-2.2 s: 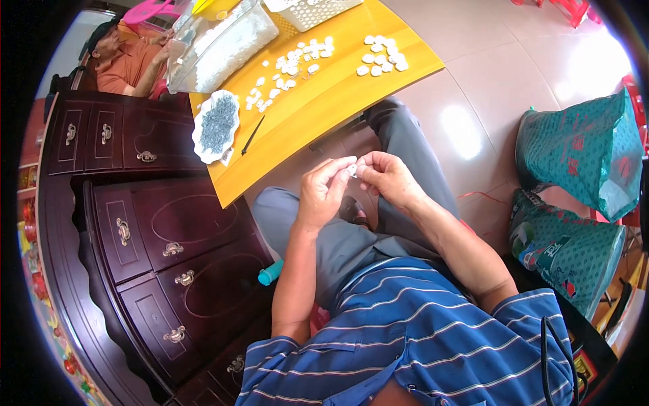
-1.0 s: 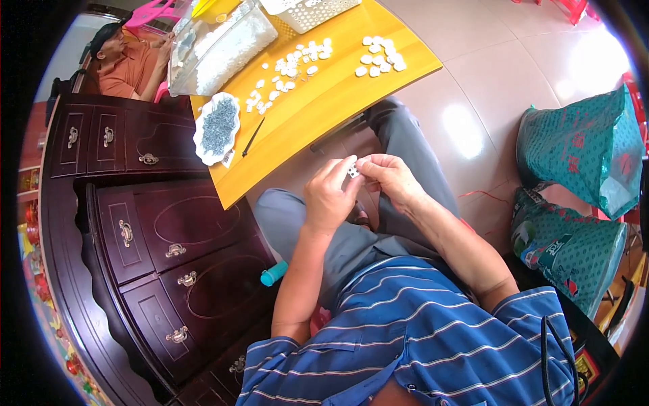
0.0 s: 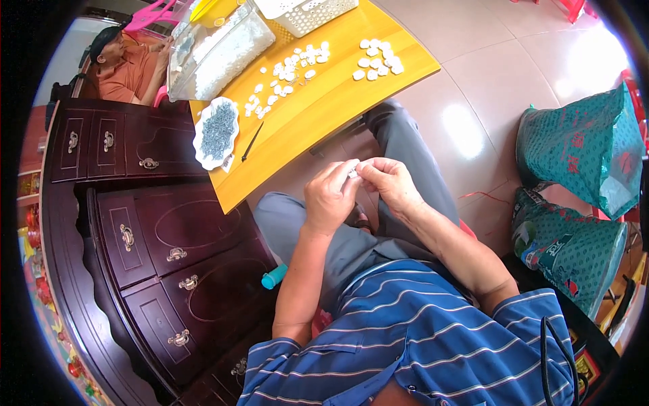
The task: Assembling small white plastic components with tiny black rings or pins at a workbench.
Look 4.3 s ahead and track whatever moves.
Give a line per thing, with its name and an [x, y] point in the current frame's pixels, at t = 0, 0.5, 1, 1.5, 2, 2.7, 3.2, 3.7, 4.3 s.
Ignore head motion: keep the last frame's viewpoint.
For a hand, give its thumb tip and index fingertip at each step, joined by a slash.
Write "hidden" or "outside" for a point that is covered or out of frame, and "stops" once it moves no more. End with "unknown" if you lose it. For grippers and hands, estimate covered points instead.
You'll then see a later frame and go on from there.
white oval plastic assembly: [353, 174] [355, 170] [356, 167] [350, 145] [359, 81] stops
left hand: [357, 176]/[356, 161] [359, 173]/[357, 158] [357, 169]/[358, 156] [351, 146]/[348, 138] [352, 90]/[345, 78] [312, 97]/[307, 83] [319, 127]/[312, 118] [323, 143]/[319, 143] [351, 196]/[348, 197]
right hand: [359, 167]/[355, 173] [361, 163]/[357, 169] [363, 162]/[359, 167] [367, 153]/[360, 156] [360, 160]/[356, 162] [359, 165]/[355, 167] [362, 164]/[358, 165] [354, 162]/[352, 158] [283, 112]/[275, 104]

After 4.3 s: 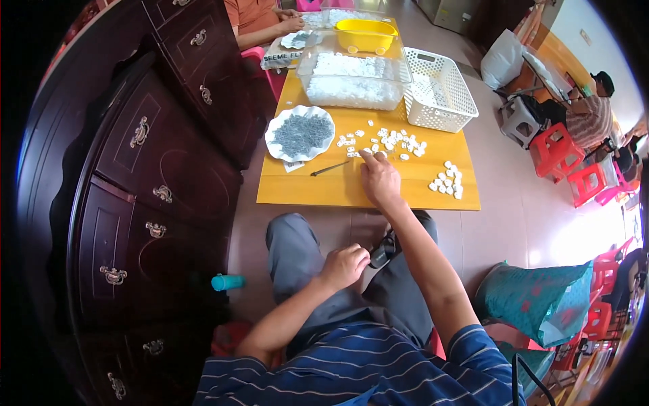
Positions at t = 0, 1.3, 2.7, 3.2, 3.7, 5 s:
left hand: [369, 258]/[366, 258] [361, 256]/[357, 255] [386, 233]/[387, 233] [384, 232]/[385, 234] [386, 233]/[386, 235] [353, 162]/[356, 144]
right hand: [366, 165]/[363, 154] [370, 177]/[375, 178] [394, 239]/[392, 236] [393, 238]/[391, 236] [391, 238]/[392, 237] [400, 235]/[400, 231]

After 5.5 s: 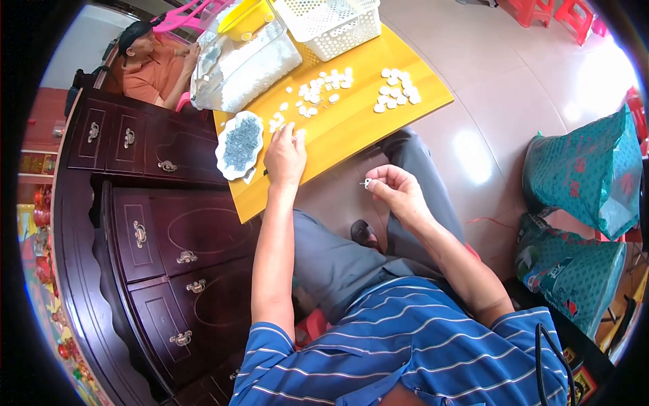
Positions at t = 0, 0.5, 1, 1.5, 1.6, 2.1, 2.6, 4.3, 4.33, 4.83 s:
small white plastic insert: [368, 183] [369, 180] [367, 182] [368, 180] [370, 179] [370, 181] [369, 178] [376, 169] [375, 169] [367, 180]
white oval plastic housing: hidden hidden hidden [329, 152] [330, 153] [339, 173] [353, 180] [353, 181] [352, 181] hidden
left hand: [298, 134]/[292, 125] [314, 126]/[312, 114] [328, 141]/[324, 140] [329, 149]/[320, 149] [329, 151]/[321, 149] [338, 171]/[340, 165] [352, 181]/[353, 170] [354, 182]/[355, 175] [354, 182]/[355, 176] [360, 184]/[365, 185]
right hand: [369, 184]/[367, 179] [371, 181]/[369, 177] [370, 183]/[368, 178] [370, 181]/[369, 177] [371, 179]/[371, 175] [375, 180]/[371, 176] [374, 177]/[372, 177] [378, 172]/[376, 170] [377, 173]/[376, 170] [380, 184]/[374, 179]

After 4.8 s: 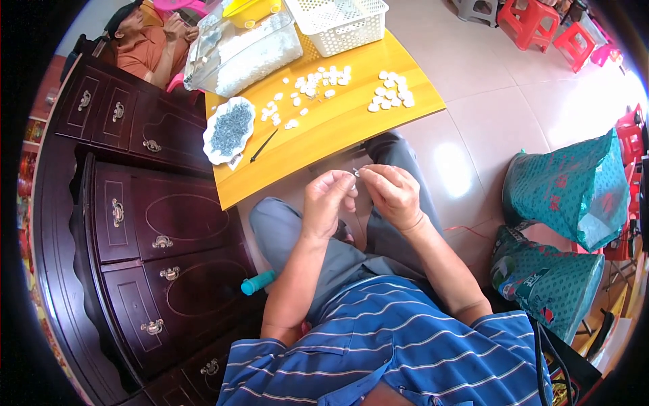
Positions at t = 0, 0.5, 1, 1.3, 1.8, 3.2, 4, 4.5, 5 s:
white oval plastic housing: hidden hidden hidden hidden [343, 170] [347, 170] [352, 174] [355, 178] [359, 167]
left hand: [349, 176]/[354, 179] [349, 173]/[355, 178] [349, 172]/[353, 175] [355, 175]/[358, 175] [343, 172]/[343, 162] [346, 174]/[346, 164] [349, 176]/[351, 166] [353, 181]/[355, 173] [365, 178]/[358, 150]

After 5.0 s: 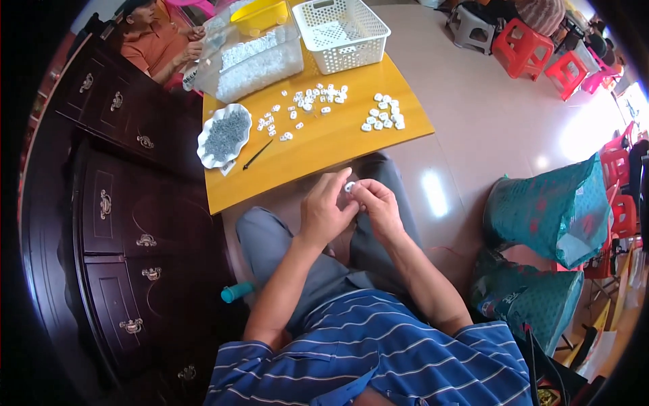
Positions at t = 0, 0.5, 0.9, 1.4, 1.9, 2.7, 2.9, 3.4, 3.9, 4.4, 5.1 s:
white oval plastic housing: [349, 187] [351, 195] [349, 196] [347, 196] [348, 196] [350, 195] [350, 194] [383, 152] [384, 132] [383, 134] [381, 136]
left hand: [354, 198]/[350, 171] [355, 201]/[355, 184] [352, 201]/[353, 185] [350, 200]/[352, 185] [349, 199]/[352, 185] [353, 197]/[354, 188] [350, 195]/[353, 184] [308, 165]/[303, 148] [324, 135]/[319, 118] [319, 150]/[314, 136] [312, 183]/[310, 169]
right hand: [356, 189]/[350, 191] [359, 189]/[353, 192] [356, 189]/[352, 194] [355, 191]/[349, 195] [355, 191]/[349, 194] [357, 191]/[352, 194] [359, 191]/[353, 194] [387, 150]/[389, 156] [390, 130]/[396, 134] [369, 129]/[374, 126] [304, 130]/[303, 125]

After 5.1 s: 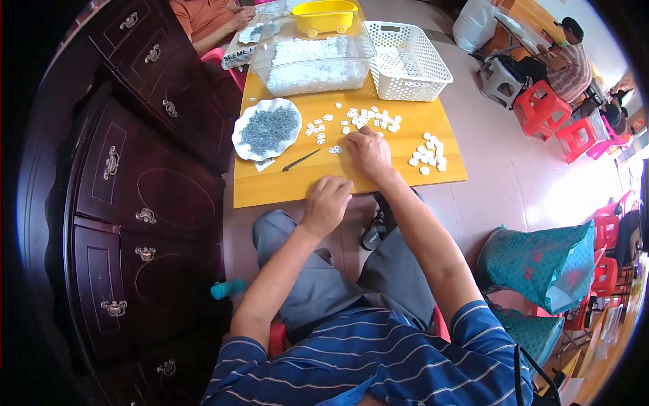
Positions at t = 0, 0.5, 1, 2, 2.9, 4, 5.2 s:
small white plastic insert: hidden hidden [375, 201] [382, 211] [381, 210] [396, 214] [395, 216]
left hand: [349, 197]/[352, 184] [344, 190]/[346, 184] [360, 198]/[359, 192] [375, 207]/[375, 196] [375, 209]/[377, 197] [372, 140]/[369, 130] [376, 205]/[380, 196]
right hand: [350, 143]/[349, 138] [352, 149]/[356, 146] [375, 202]/[375, 197] [385, 213]/[385, 209] [384, 212]/[384, 209] [398, 218]/[396, 211] [397, 216]/[395, 212]

